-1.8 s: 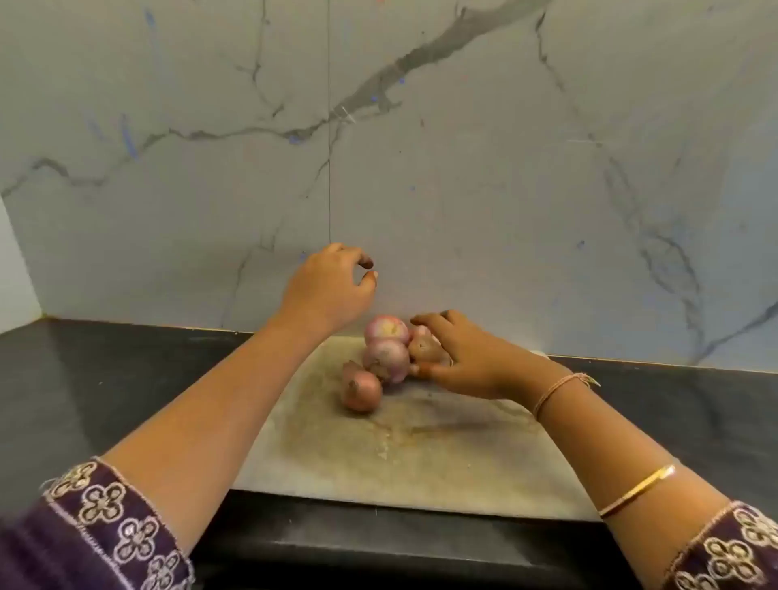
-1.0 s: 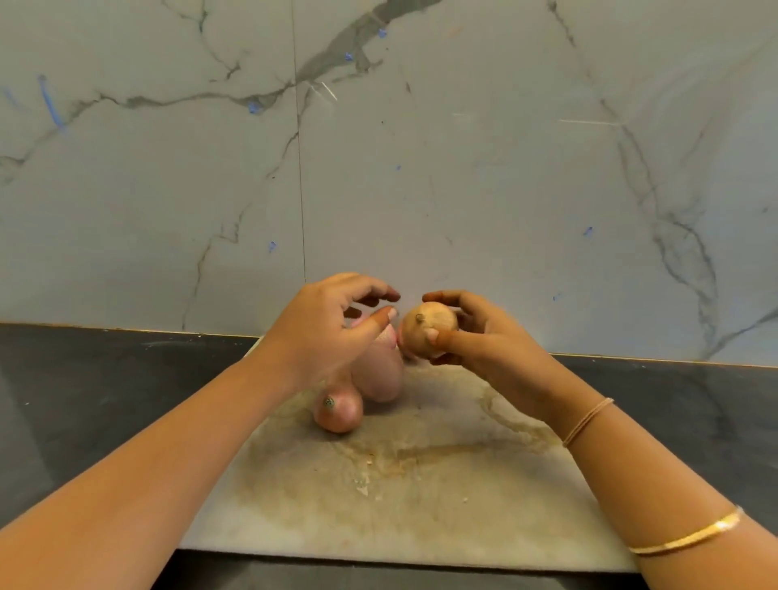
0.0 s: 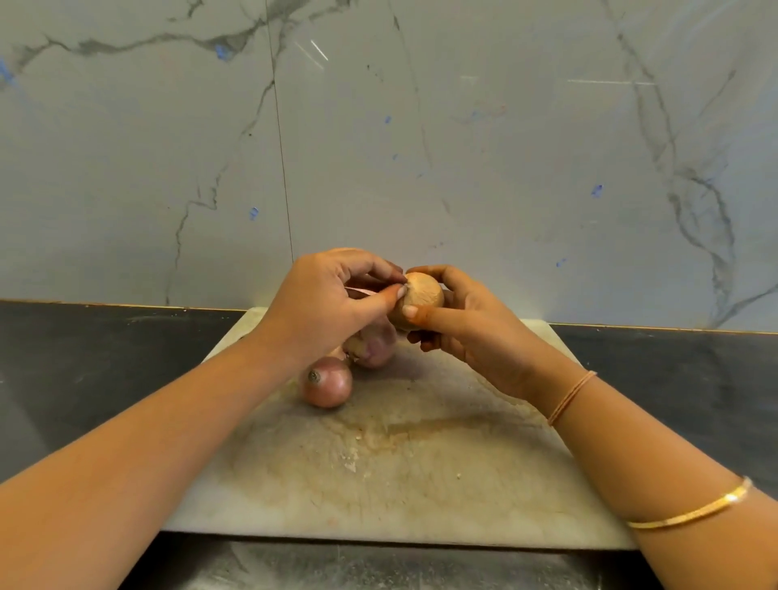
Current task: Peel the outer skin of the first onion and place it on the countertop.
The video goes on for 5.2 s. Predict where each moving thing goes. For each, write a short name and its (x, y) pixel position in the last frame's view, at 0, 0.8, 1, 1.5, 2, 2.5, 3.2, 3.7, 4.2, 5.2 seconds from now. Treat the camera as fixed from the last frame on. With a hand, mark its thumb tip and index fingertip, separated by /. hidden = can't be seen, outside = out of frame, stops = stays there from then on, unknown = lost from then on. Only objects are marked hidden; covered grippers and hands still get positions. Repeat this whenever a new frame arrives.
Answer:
small golden-brown onion: (417, 299) (411, 299) (413, 299) (417, 294) (413, 297) (414, 297) (412, 304) (443, 285) (426, 291) (453, 277)
left hand: (400, 290)/(411, 275) (382, 278)/(397, 272) (370, 263)/(380, 257) (394, 282)/(409, 268) (398, 282)/(406, 277) (367, 257)/(377, 253) (386, 274)/(401, 271) (360, 256)/(370, 261) (409, 313)/(420, 275) (393, 305)/(392, 296)
right hand: (397, 306)/(400, 274) (400, 303)/(406, 270) (405, 303)/(412, 271) (403, 304)/(401, 269) (402, 303)/(398, 274) (416, 296)/(406, 274) (418, 293)/(399, 278) (448, 276)/(423, 270) (431, 283)/(412, 276) (452, 271)/(433, 263)

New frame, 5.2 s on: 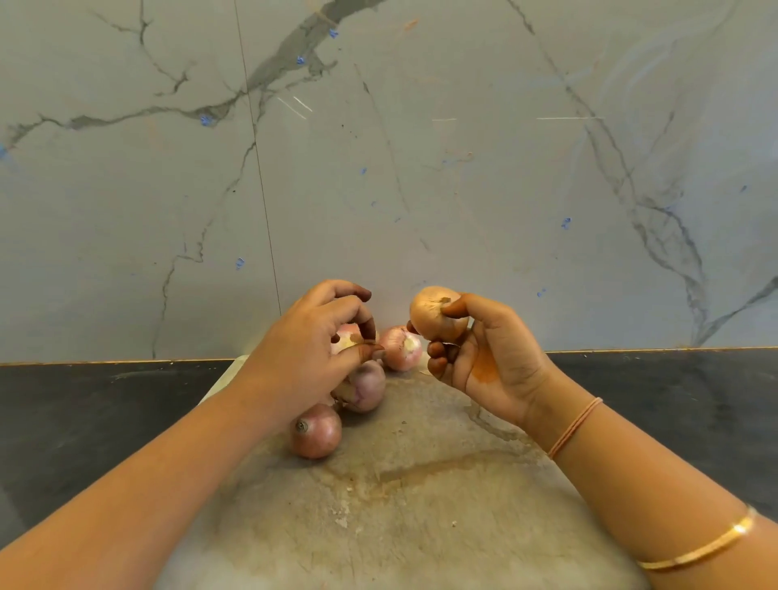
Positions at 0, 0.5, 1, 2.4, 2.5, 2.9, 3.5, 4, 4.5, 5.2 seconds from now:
small golden-brown onion: (438, 314) (420, 317) (418, 327) (423, 323) (423, 326) (420, 321) (448, 302) (421, 313) (418, 313) (427, 315)
large curled piece of onion skin: hidden hidden hidden hidden hidden (394, 300) (455, 417) stops
left hand: (379, 346)/(378, 338) (412, 302)/(432, 290) (400, 308)/(412, 299) (415, 307)/(424, 281) (412, 309)/(421, 289) (381, 289)/(391, 283) (412, 308)/(420, 290) (406, 299)/(408, 286) (396, 294)/(404, 284) (411, 289)/(413, 264)
right hand: (435, 309)/(417, 301) (413, 310)/(412, 299) (410, 313)/(408, 312) (417, 318)/(421, 300) (416, 314)/(421, 301) (418, 319)/(415, 288) (442, 304)/(433, 282) (409, 318)/(417, 288) (404, 318)/(413, 292) (433, 304)/(404, 306)

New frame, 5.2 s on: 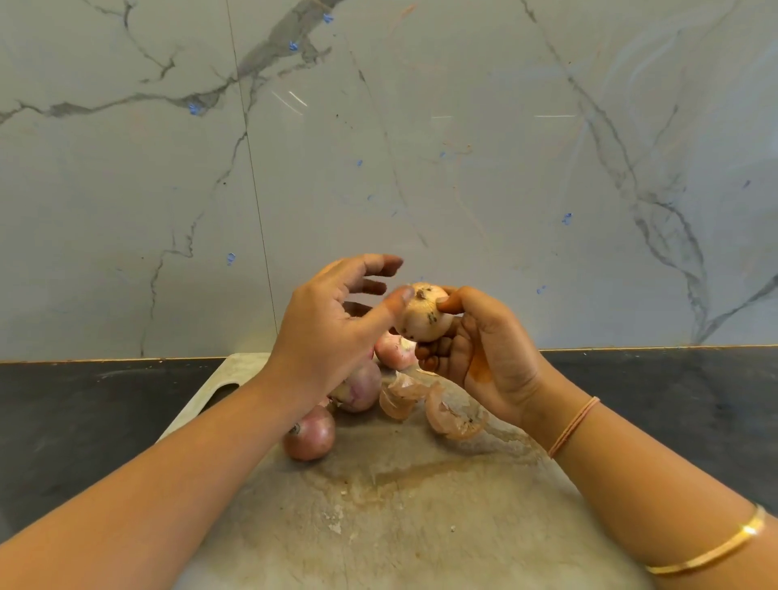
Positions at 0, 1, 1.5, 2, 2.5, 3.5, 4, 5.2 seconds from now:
small golden-brown onion: (424, 313) (430, 312) (419, 319) (415, 327) (422, 321) (420, 326) (423, 324) (425, 321)
left hand: (407, 285)/(410, 260) (383, 300)/(406, 283) (402, 314)/(413, 281) (398, 316)/(415, 295) (399, 299)/(397, 297) (386, 300)/(390, 292) (387, 300)/(407, 282) (412, 333)/(423, 305)
right hand: (431, 301)/(400, 304) (440, 301)/(414, 308) (423, 311)/(399, 291) (420, 317)/(396, 310) (427, 304)/(414, 302) stops

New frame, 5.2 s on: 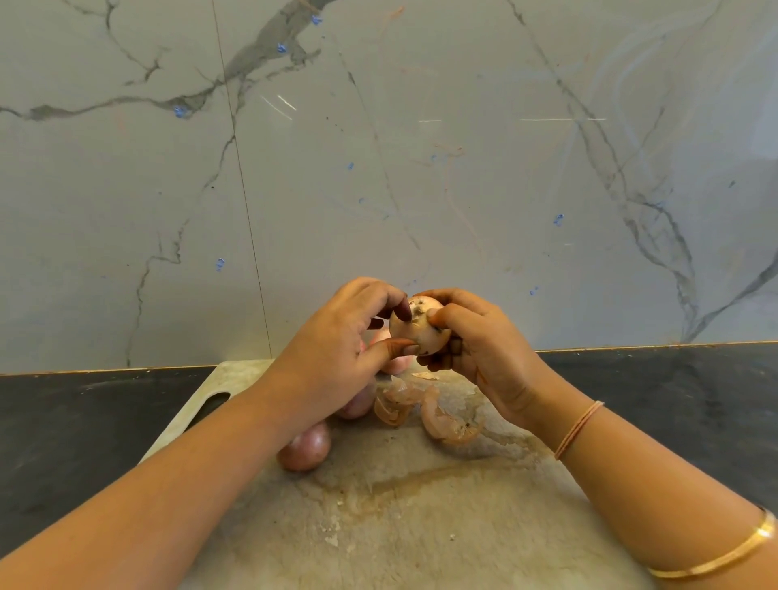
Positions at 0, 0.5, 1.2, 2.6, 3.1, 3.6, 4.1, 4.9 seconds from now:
small golden-brown onion: (419, 325) (418, 327) (442, 310) (401, 334) (400, 336) (402, 334) (406, 326) (409, 325)
left hand: (406, 337)/(417, 308) (410, 342)/(415, 312) (396, 328)/(400, 328) (366, 311)/(385, 301) (368, 311)/(385, 305) (370, 313)/(388, 305) (386, 304)/(397, 296) (385, 304)/(382, 321)
right hand: (426, 309)/(406, 301) (425, 306)/(410, 297) (449, 298)/(429, 297) (398, 351)/(389, 303) (399, 351)/(388, 303) (398, 350)/(390, 303) (402, 334)/(398, 297) (411, 312)/(407, 296)

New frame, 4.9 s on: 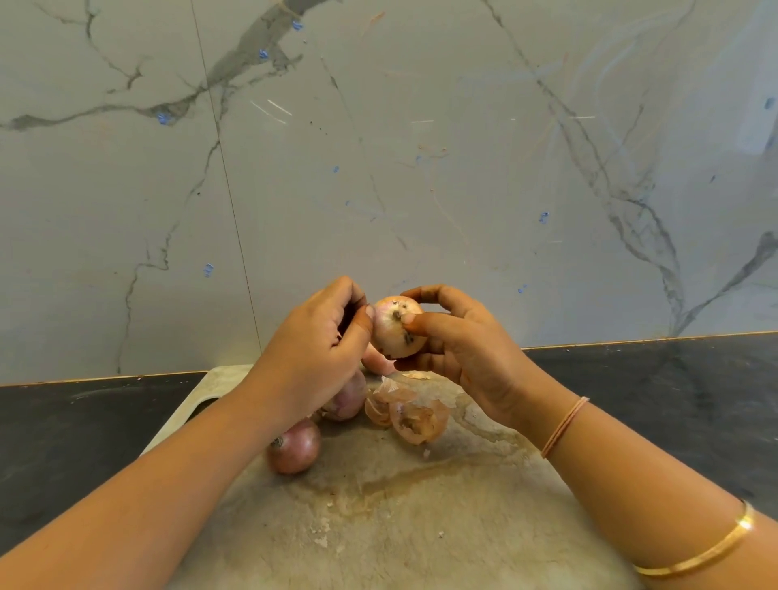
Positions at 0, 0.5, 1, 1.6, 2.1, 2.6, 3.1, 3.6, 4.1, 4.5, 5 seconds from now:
small golden-brown onion: (397, 326) (412, 317) (409, 322) (413, 322) (412, 327) (406, 316) (391, 326) (394, 320) (395, 332) stops
left hand: (372, 305)/(370, 322) (407, 341)/(409, 299) (401, 343)/(403, 313) (389, 336)/(396, 317) (383, 331)/(400, 325) (394, 322)/(394, 275) (383, 316)/(386, 297) (367, 314)/(382, 296) (385, 329)/(397, 310) (379, 324)/(395, 309) (380, 326)/(390, 302)
right hand: (399, 313)/(395, 297) (420, 295)/(397, 297) (416, 299)/(394, 307) (416, 298)/(396, 303) (414, 301)/(395, 307) (415, 298)/(398, 295) (390, 329)/(389, 300) (395, 319)/(385, 292) (398, 311)/(380, 307) stops

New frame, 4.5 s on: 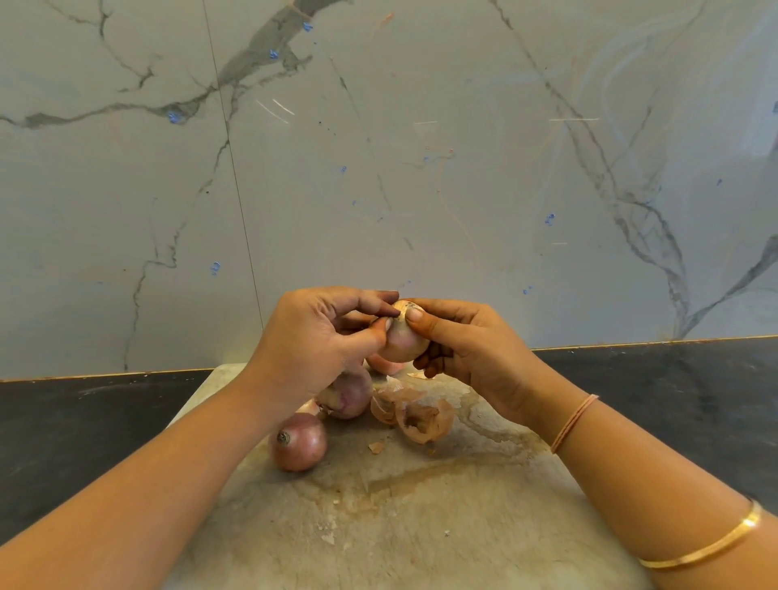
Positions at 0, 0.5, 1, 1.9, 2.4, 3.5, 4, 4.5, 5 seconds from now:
small golden-brown onion: (401, 331) (400, 332) (401, 333) (404, 319) (403, 325) (405, 324) (407, 320) (419, 317) (416, 321)
left hand: (386, 323)/(402, 309) (387, 325)/(398, 302) (385, 320)/(396, 302) (356, 306)/(366, 292) (386, 320)/(388, 298) (380, 316)/(380, 313) (370, 312)/(369, 310) (412, 349)/(415, 301) (402, 345)/(414, 309)
right hand: (407, 311)/(385, 308) (407, 310)/(386, 308) (404, 310)/(395, 311) (401, 322)/(400, 291) (395, 329)/(403, 299) (394, 328)/(406, 302) (402, 315)/(400, 296) (423, 293)/(404, 302) (418, 297)/(398, 310)

